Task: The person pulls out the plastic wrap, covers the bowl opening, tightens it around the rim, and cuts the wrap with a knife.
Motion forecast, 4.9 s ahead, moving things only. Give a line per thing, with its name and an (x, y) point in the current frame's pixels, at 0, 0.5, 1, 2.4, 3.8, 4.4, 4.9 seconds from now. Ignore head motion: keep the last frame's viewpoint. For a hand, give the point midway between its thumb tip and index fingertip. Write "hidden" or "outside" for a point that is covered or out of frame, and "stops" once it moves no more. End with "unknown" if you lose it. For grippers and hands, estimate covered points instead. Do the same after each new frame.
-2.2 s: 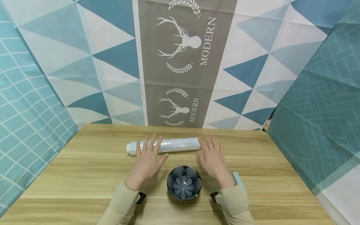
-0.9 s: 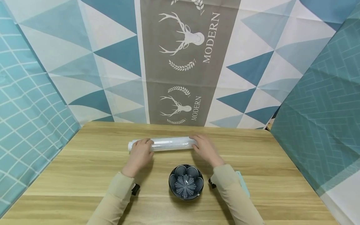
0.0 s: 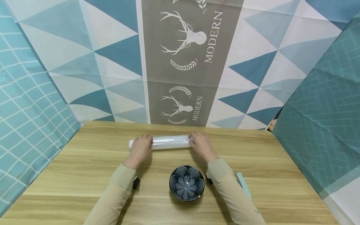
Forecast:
white roll of plastic wrap: (167, 142) (167, 142) (168, 143) (177, 146) (187, 156) stops
left hand: (146, 146) (146, 144) (146, 146) (156, 145) (164, 155) (164, 158) (160, 153)
right hand: (186, 140) (188, 140) (190, 140) (201, 142) (218, 156) stops

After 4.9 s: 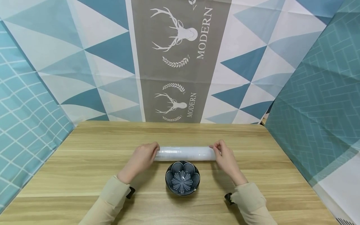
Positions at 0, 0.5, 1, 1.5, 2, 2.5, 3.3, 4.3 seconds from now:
left hand: (155, 150) (156, 144) (156, 136) (157, 129) (157, 122) (155, 124) (152, 151) (150, 173)
right hand: (212, 148) (212, 142) (212, 134) (211, 126) (212, 119) (213, 118) (217, 141) (219, 166)

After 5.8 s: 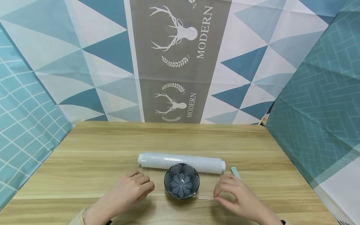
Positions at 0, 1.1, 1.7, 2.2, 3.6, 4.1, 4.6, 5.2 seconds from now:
left hand: (148, 191) (151, 196) (154, 192) (157, 185) (157, 180) (149, 184) (160, 185) (163, 183)
right hand: (212, 201) (208, 205) (205, 198) (201, 188) (197, 187) stops

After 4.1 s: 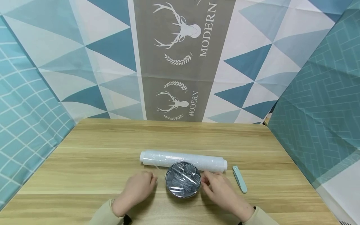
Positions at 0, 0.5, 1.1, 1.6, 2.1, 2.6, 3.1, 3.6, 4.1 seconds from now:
left hand: (151, 182) (161, 183) (164, 181) (164, 181) (169, 185) (174, 189) (174, 189) (173, 190) (171, 187)
right hand: (199, 186) (199, 187) (198, 187) (199, 184) (191, 153) (182, 153) (182, 158) stops

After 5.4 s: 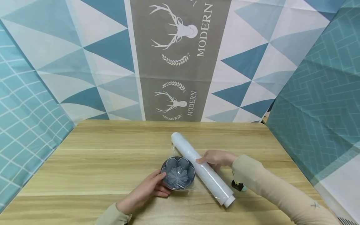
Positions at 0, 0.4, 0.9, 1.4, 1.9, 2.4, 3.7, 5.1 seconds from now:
dark flower-patterned bowl: (178, 173) (175, 171) (174, 167) (172, 165) stops
mint green folding knife: (239, 183) (239, 183) (239, 183) (239, 183) (239, 183) (239, 183) (239, 178) (222, 165)
left hand: (164, 175) (160, 169) (159, 163) (158, 161) (157, 160) (156, 161) (183, 155) (191, 159)
right hand: (197, 166) (197, 168) (197, 171) (196, 170) (195, 169) (199, 167) (233, 171) (218, 161)

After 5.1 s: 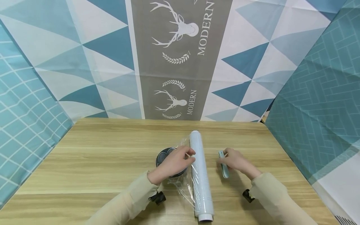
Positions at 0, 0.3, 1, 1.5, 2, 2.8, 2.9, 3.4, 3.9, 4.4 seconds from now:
mint green folding knife: (224, 164) (214, 155) (203, 147) (202, 148) (203, 149) (203, 145) (203, 145) (200, 149) (200, 151) (201, 143)
left hand: (192, 158) (194, 156) (196, 153) (193, 155) (186, 150) (178, 140) (178, 139) (178, 136) (181, 136) (179, 126)
right hand: (218, 160) (210, 149) (200, 140) (198, 142) (199, 144) (196, 146) (196, 147) (193, 153) (194, 155) (196, 146)

